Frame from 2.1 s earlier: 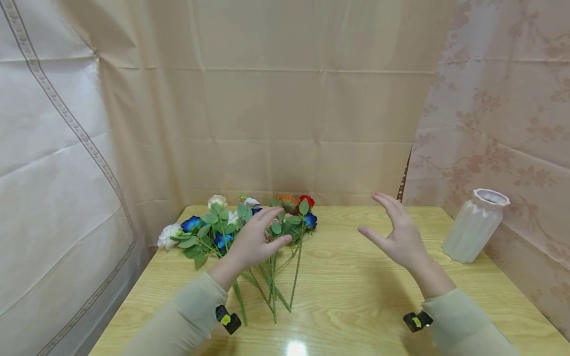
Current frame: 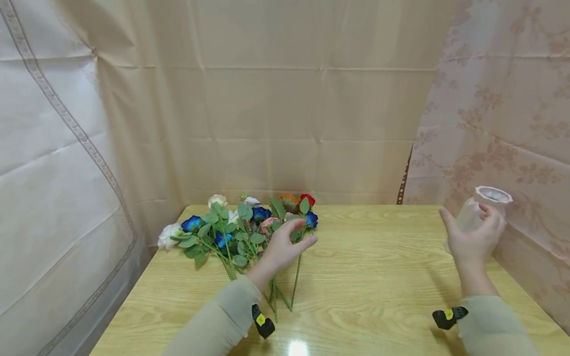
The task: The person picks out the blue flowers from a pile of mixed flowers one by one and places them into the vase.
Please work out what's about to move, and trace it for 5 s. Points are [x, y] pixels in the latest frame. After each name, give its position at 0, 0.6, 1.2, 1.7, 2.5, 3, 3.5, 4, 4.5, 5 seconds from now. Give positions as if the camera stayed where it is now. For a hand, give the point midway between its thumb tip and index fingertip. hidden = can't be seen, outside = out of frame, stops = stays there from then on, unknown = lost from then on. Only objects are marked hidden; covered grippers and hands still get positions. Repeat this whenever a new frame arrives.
white ribbed vase: [478, 222] [478, 222] [478, 222] [477, 224] [467, 224] [462, 224] [435, 222] [407, 222] [382, 223] [363, 226]
left hand: [314, 228] [319, 230] [328, 231] [328, 231] [327, 231] [326, 233] [325, 238] [320, 240] [310, 239] [298, 239]
right hand: [463, 205] [487, 210] [491, 215] [489, 218] unknown

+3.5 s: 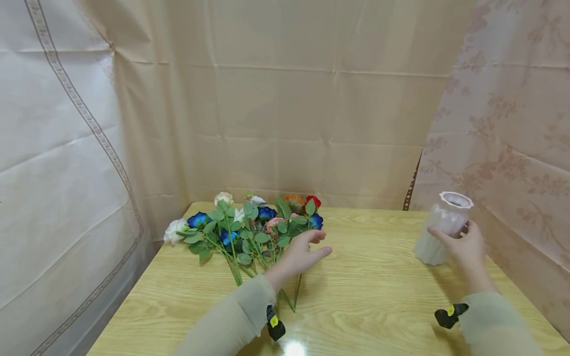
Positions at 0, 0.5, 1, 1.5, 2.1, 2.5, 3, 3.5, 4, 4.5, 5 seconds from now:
white ribbed vase: [443, 228] [414, 227] [389, 228] [369, 230] [355, 232] stops
left hand: [330, 240] [325, 241] [315, 240] [303, 240] [291, 239] [288, 233] [276, 219] [258, 211] [242, 216] [231, 229] [231, 239]
right hand: [448, 222] [419, 221] [391, 221] [370, 225] [357, 228] stops

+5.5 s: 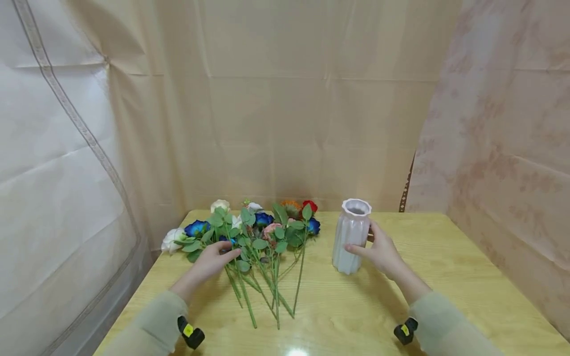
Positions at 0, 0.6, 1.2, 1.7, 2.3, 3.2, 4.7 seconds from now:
cream rose: [229, 241] [249, 239] [253, 240] stops
left hand: [237, 246] [264, 241] [266, 242] [251, 259] [249, 275] [236, 276] [208, 240]

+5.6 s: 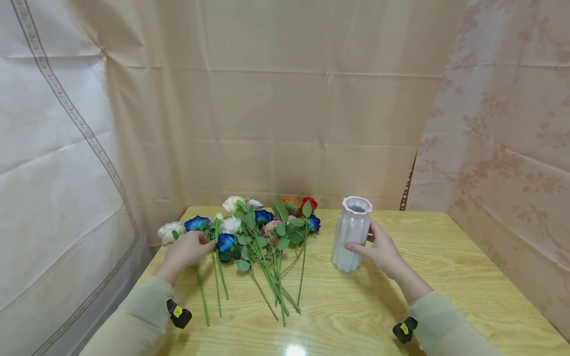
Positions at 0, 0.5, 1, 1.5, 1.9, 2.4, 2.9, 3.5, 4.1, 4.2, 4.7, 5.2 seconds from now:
blue rose: [208, 248] [208, 248] [211, 248] [210, 248] [208, 246] [205, 239] [207, 224] [211, 216] [230, 220] [233, 220] [248, 221] [264, 219]
left hand: [213, 246] [213, 256] [213, 261] [213, 261] [209, 258] [206, 246] [211, 230] [215, 223] [235, 229] [238, 229] [253, 229] [267, 228]

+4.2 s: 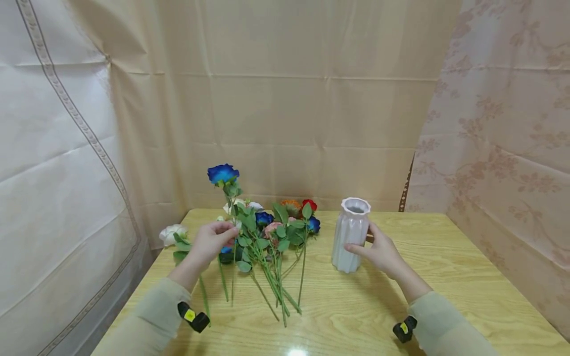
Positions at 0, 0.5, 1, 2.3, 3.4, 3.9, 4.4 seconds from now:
blue rose: [234, 222] [248, 222] [264, 220] [295, 222] [309, 230] [315, 233] [316, 232]
left hand: [239, 230] [254, 231] [268, 229] [298, 236] [310, 244] [315, 249] [318, 249]
right hand: [354, 231] [362, 224] [379, 210] [328, 231] [316, 234] stops

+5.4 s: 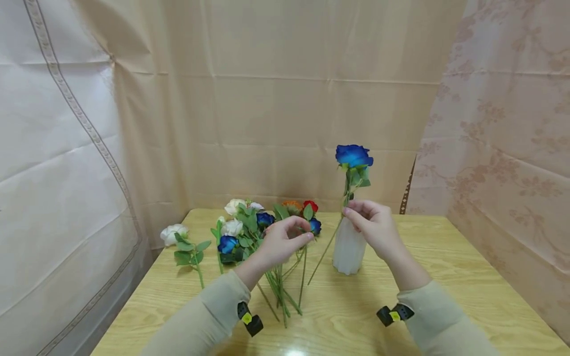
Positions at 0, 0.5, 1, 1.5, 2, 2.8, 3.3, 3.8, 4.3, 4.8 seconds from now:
blue rose: [345, 210] [361, 191] [379, 172] [395, 158] [412, 148] [422, 148] [413, 160] [395, 173] [383, 182] [372, 189]
left hand: [313, 233] [309, 222] [309, 212] [313, 206] [317, 201] [332, 206] [333, 213] [331, 222] [330, 228] [328, 233]
right hand: [345, 209] [362, 191] [380, 173] [394, 159] [409, 147] [421, 147] [412, 159] [395, 173] [381, 181] [371, 190]

